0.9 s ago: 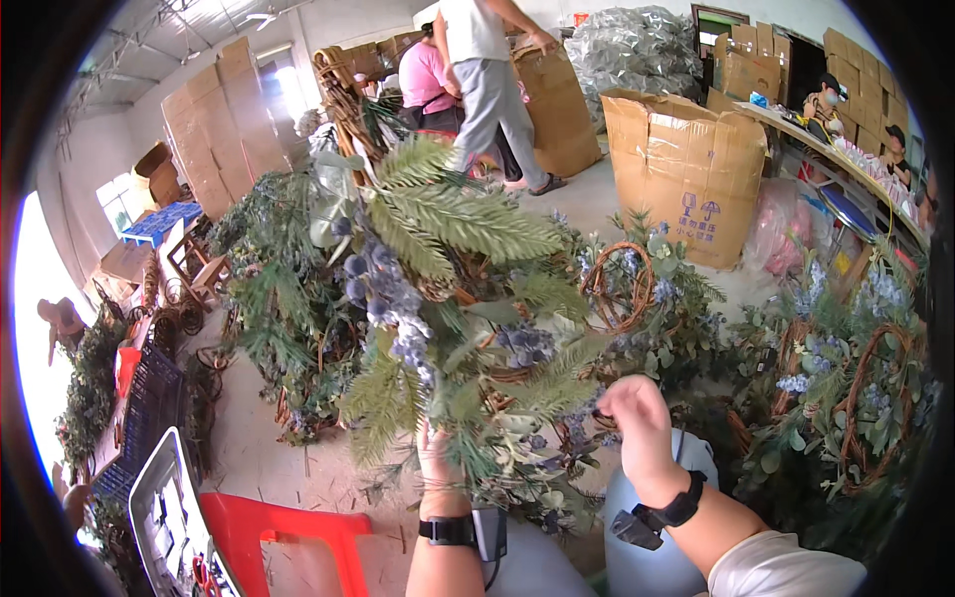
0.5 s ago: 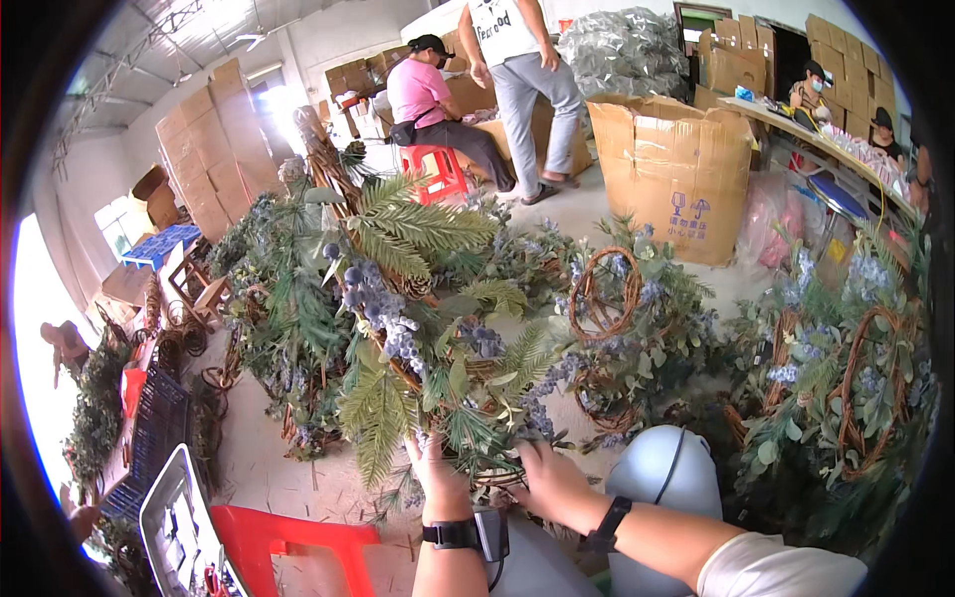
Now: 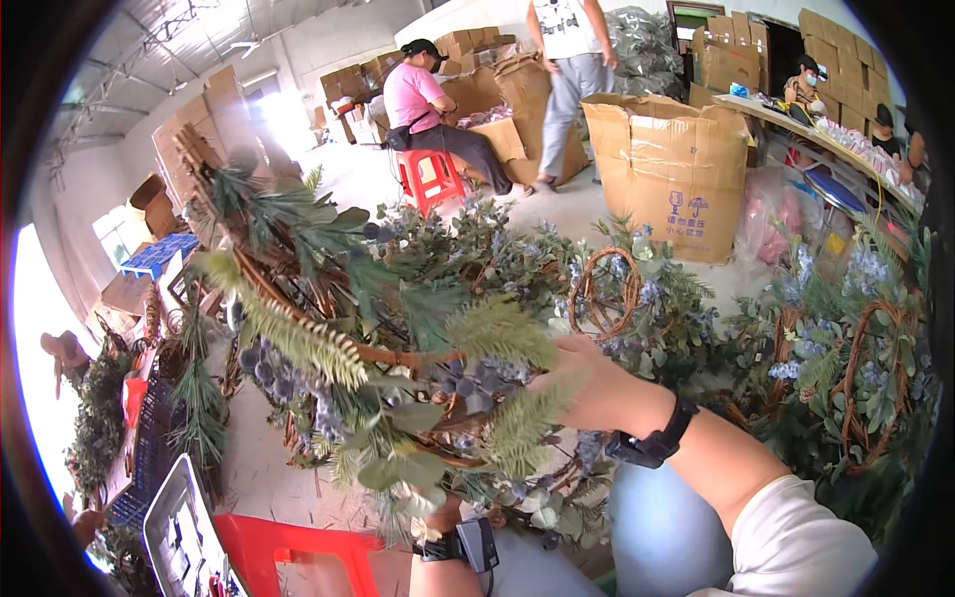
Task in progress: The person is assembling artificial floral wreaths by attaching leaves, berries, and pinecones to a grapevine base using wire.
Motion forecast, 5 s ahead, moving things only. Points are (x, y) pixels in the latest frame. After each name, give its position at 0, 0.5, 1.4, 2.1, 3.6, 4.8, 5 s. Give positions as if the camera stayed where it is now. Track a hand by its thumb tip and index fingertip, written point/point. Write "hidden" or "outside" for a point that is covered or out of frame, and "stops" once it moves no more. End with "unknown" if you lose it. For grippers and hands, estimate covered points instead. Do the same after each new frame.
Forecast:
cone-shaped grapevine frame with greenery, blue berries and pinecones: (391, 366) (374, 383) (391, 388) (345, 317) (419, 311) (385, 350) (389, 350)
left hand: (418, 459)/(434, 433) (403, 451)/(415, 435) (501, 482)/(519, 459) (384, 470)/(390, 452) (393, 476)/(422, 471) (397, 458)/(422, 453) (407, 457)/(428, 455)
right hand: (545, 405)/(532, 386) (554, 447)/(556, 425) (546, 479)/(546, 465) (577, 396)/(570, 391) (537, 437)/(536, 424) (539, 414)/(508, 399) (533, 404)/(514, 398)

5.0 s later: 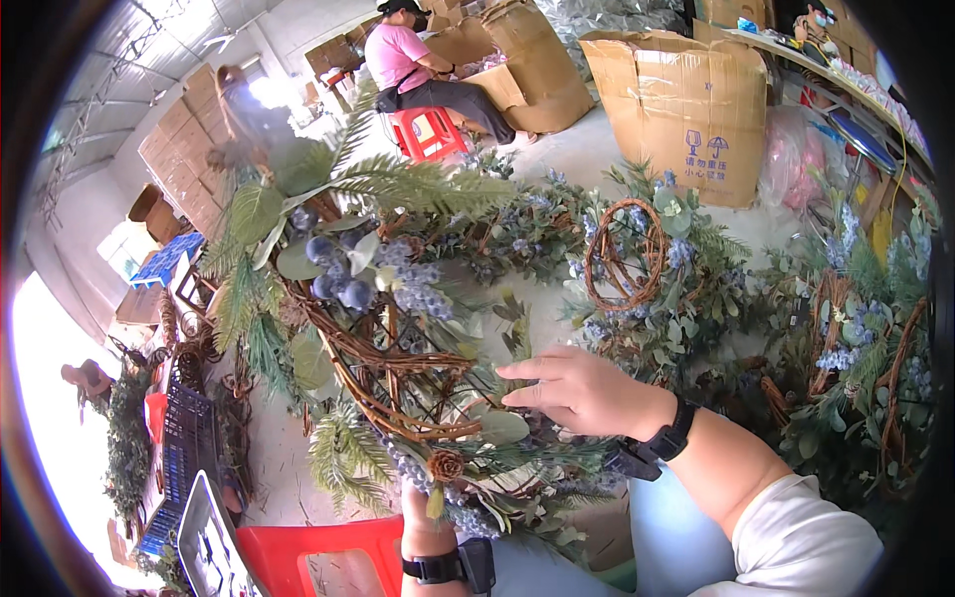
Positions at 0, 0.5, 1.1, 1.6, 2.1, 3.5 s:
cone-shaped grapevine frame with greenery, blue berries and pinecones: (380, 343) (439, 303) (398, 325) (415, 315) (411, 311) (380, 413)
left hand: (411, 461)/(434, 456) (428, 466)/(448, 460) (418, 458)/(440, 449) (410, 475)/(431, 466) (475, 479)/(461, 460) (450, 464)/(459, 443)
right hand: (543, 405)/(518, 401) (597, 436)/(590, 429) (578, 459)/(593, 440) (582, 405)/(577, 374) (564, 448)/(531, 403) (501, 510)/(504, 478)

